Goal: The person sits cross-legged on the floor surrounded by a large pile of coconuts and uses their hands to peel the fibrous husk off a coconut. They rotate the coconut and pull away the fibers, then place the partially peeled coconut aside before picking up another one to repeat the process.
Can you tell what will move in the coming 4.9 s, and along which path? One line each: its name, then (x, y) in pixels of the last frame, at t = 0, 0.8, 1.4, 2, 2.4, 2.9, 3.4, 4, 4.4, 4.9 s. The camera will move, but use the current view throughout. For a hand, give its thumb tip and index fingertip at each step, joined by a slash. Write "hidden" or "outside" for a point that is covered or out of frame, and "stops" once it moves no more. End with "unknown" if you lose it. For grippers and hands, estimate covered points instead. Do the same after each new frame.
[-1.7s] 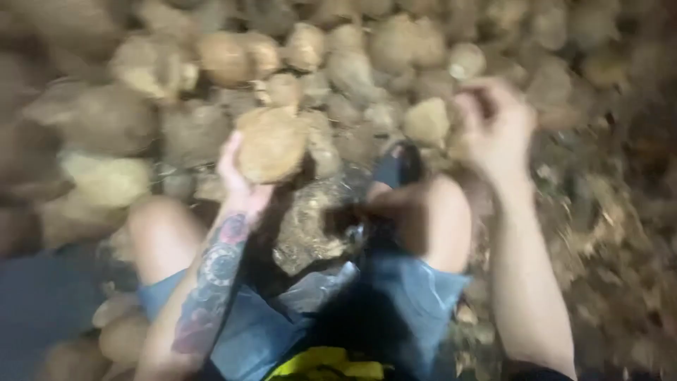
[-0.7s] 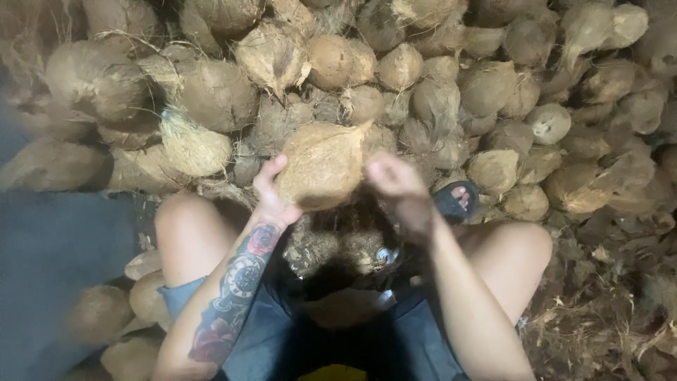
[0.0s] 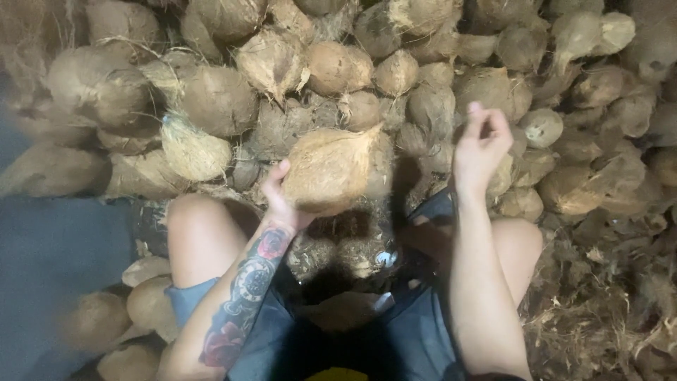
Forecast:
dehusked tan coconut with pointed tip: (329, 169) (342, 173) (347, 161) (346, 161) (341, 165) (344, 178) (359, 169) (342, 172) (343, 169) (354, 167)
left hand: (286, 158)/(315, 143) (322, 152)/(343, 139) (317, 149)/(319, 150) (326, 151)/(308, 155) (336, 159)/(316, 143) (341, 183)/(327, 142) (338, 165)/(329, 119) (336, 160)/(338, 137) (306, 146)/(338, 123) (324, 145)/(343, 139)
right hand: (475, 104)/(466, 118) (460, 119)/(450, 133) (351, 192)/(349, 198) (344, 193)/(345, 193) (376, 171)/(382, 171) (402, 149)/(417, 145) (365, 193)/(393, 126) (372, 164)/(384, 155) (369, 158)/(372, 166) (404, 124)/(395, 133)

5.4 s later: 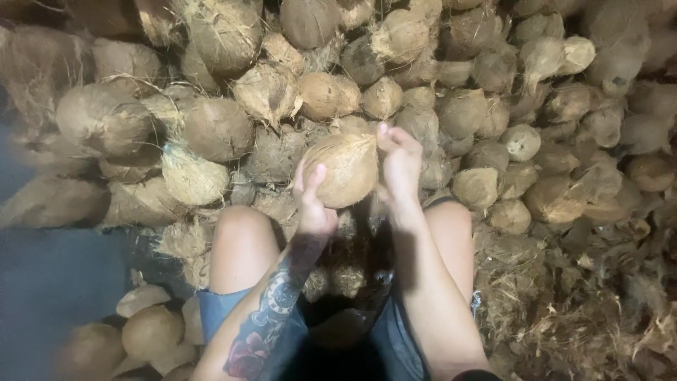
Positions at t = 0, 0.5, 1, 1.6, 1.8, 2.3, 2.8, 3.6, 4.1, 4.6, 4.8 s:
dehusked tan coconut with pointed tip: (343, 169) (353, 169) (349, 161) (348, 186) (346, 173) (331, 172) (336, 166) (331, 166) (345, 183) (341, 175) (341, 177)
left hand: (323, 164)/(309, 149) (327, 173)/(329, 139) (366, 189)/(321, 135) (335, 192)/(351, 149) (366, 195)/(340, 136) (353, 186)/(313, 142) (359, 186)/(309, 143) (319, 164)/(317, 149) (361, 190)/(341, 145) (346, 180)/(327, 141) (349, 188)/(327, 141)
right hand: (383, 121)/(377, 135) (400, 131)/(401, 157) (395, 135)/(389, 160) (385, 144)/(388, 175) (385, 140)/(386, 160) (374, 145)/(373, 162) (377, 135)/(373, 139) (388, 157)/(384, 134) (370, 153)/(373, 158) (379, 149)/(378, 157) (376, 157)/(375, 167)

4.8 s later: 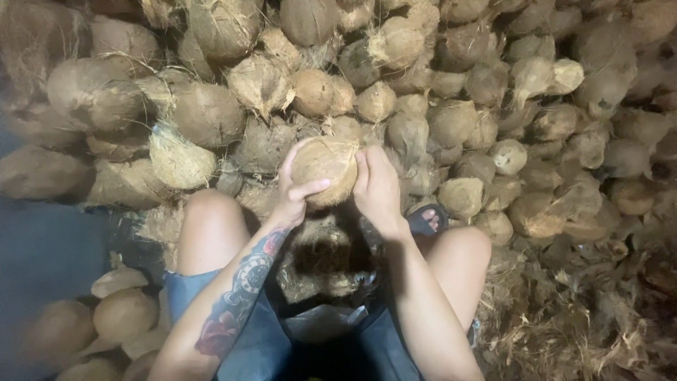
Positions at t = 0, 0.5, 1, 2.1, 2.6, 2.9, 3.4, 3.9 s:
dehusked tan coconut with pointed tip: (325, 170) (324, 178) (325, 177) (310, 165) (313, 168) (314, 176) stops
left hand: (332, 182)/(314, 134) (326, 182)/(315, 137) (322, 199)/(314, 139) (301, 180)/(284, 132) (298, 179)/(289, 141) (308, 180)/(301, 137) (289, 174)/(309, 156) (310, 174)/(307, 142)
right hand: (360, 154)/(359, 164) (355, 146)/(348, 143) (377, 132)/(369, 140) (368, 137)/(359, 146) (373, 136)/(368, 138) (345, 150)/(346, 152) (349, 154)/(344, 166) (340, 160)/(341, 163)

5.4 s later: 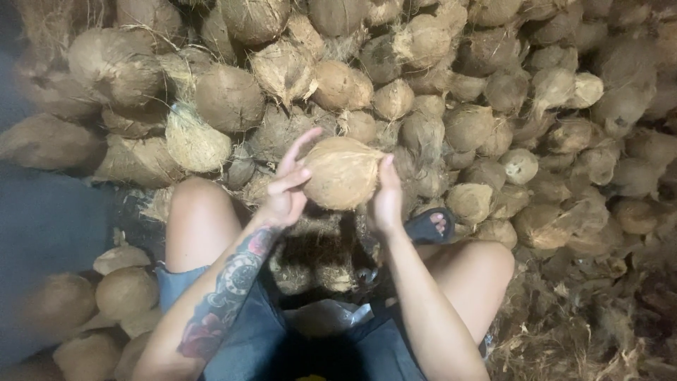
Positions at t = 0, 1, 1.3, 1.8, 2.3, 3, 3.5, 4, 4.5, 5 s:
dehusked tan coconut with pointed tip: (342, 173) (347, 180) (339, 178) (337, 169) (334, 172) (333, 175) (330, 175) stops
left hand: (311, 172)/(321, 128) (365, 214)/(349, 150) (362, 212)/(347, 153) (336, 162)/(323, 144) (336, 161)/(322, 146) (335, 159)/(319, 148) (339, 162)/(317, 149) (332, 157)/(314, 148) (324, 156)/(311, 150) (339, 166)/(316, 145)
right hand: (390, 151)/(372, 141) (368, 172)/(371, 167) (352, 177)/(356, 179) (328, 198)/(341, 169) (352, 176)/(369, 172) (331, 188)/(355, 188) (358, 166)/(372, 175) (384, 156)/(388, 172) (384, 155)/(379, 169) (361, 163)/(365, 175)

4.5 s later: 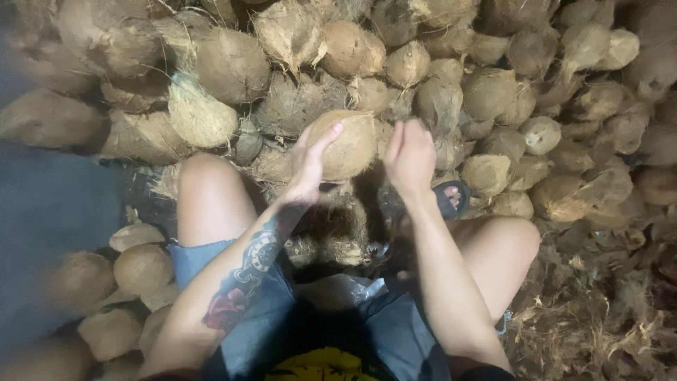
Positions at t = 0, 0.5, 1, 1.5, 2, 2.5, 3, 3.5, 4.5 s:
dehusked tan coconut with pointed tip: (343, 144) (340, 145) (335, 143) (337, 147) (337, 142) (334, 142) (308, 140) (301, 138) (320, 132)
left hand: (338, 126)/(323, 120) (353, 137)/(328, 114) (339, 126)/(314, 118) (353, 138)/(326, 118) (338, 126)/(317, 115) (331, 122)/(313, 114) (296, 118)/(286, 121) (299, 115)/(279, 113) (287, 112)/(298, 125)
right hand: (401, 124)/(395, 139) (375, 134)/(380, 146) (351, 151)/(362, 159) (362, 138)/(371, 150) (353, 146)/(368, 139) (385, 119)/(390, 130) (323, 140)/(333, 150) (317, 145)/(331, 141) (387, 116)/(387, 121)

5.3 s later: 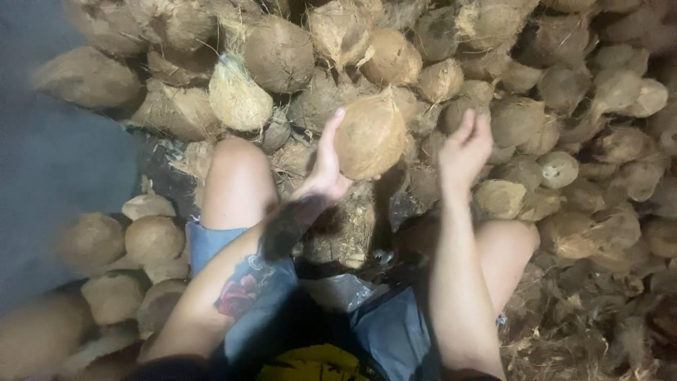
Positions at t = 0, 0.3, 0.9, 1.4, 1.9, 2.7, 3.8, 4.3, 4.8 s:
dehusked tan coconut with pointed tip: (370, 134) (370, 135) (371, 154) (378, 154) (372, 148) (387, 142) (370, 158) (381, 174) (377, 168)
left hand: (340, 110)/(362, 121) (341, 103)/(371, 119) (352, 113)/(372, 120) (356, 118)/(377, 122) (349, 104)/(378, 119) (372, 105)/(357, 109) (367, 127)/(381, 120) (384, 168)/(403, 129) (383, 161)/(395, 125)
right hand: (469, 114)/(461, 124) (383, 148)/(398, 147) (456, 120)/(460, 134) (469, 126)/(457, 138) (405, 149)/(403, 162) (381, 154)/(420, 117) (413, 141)/(410, 151) (444, 129)/(443, 145) (408, 141)/(406, 150)

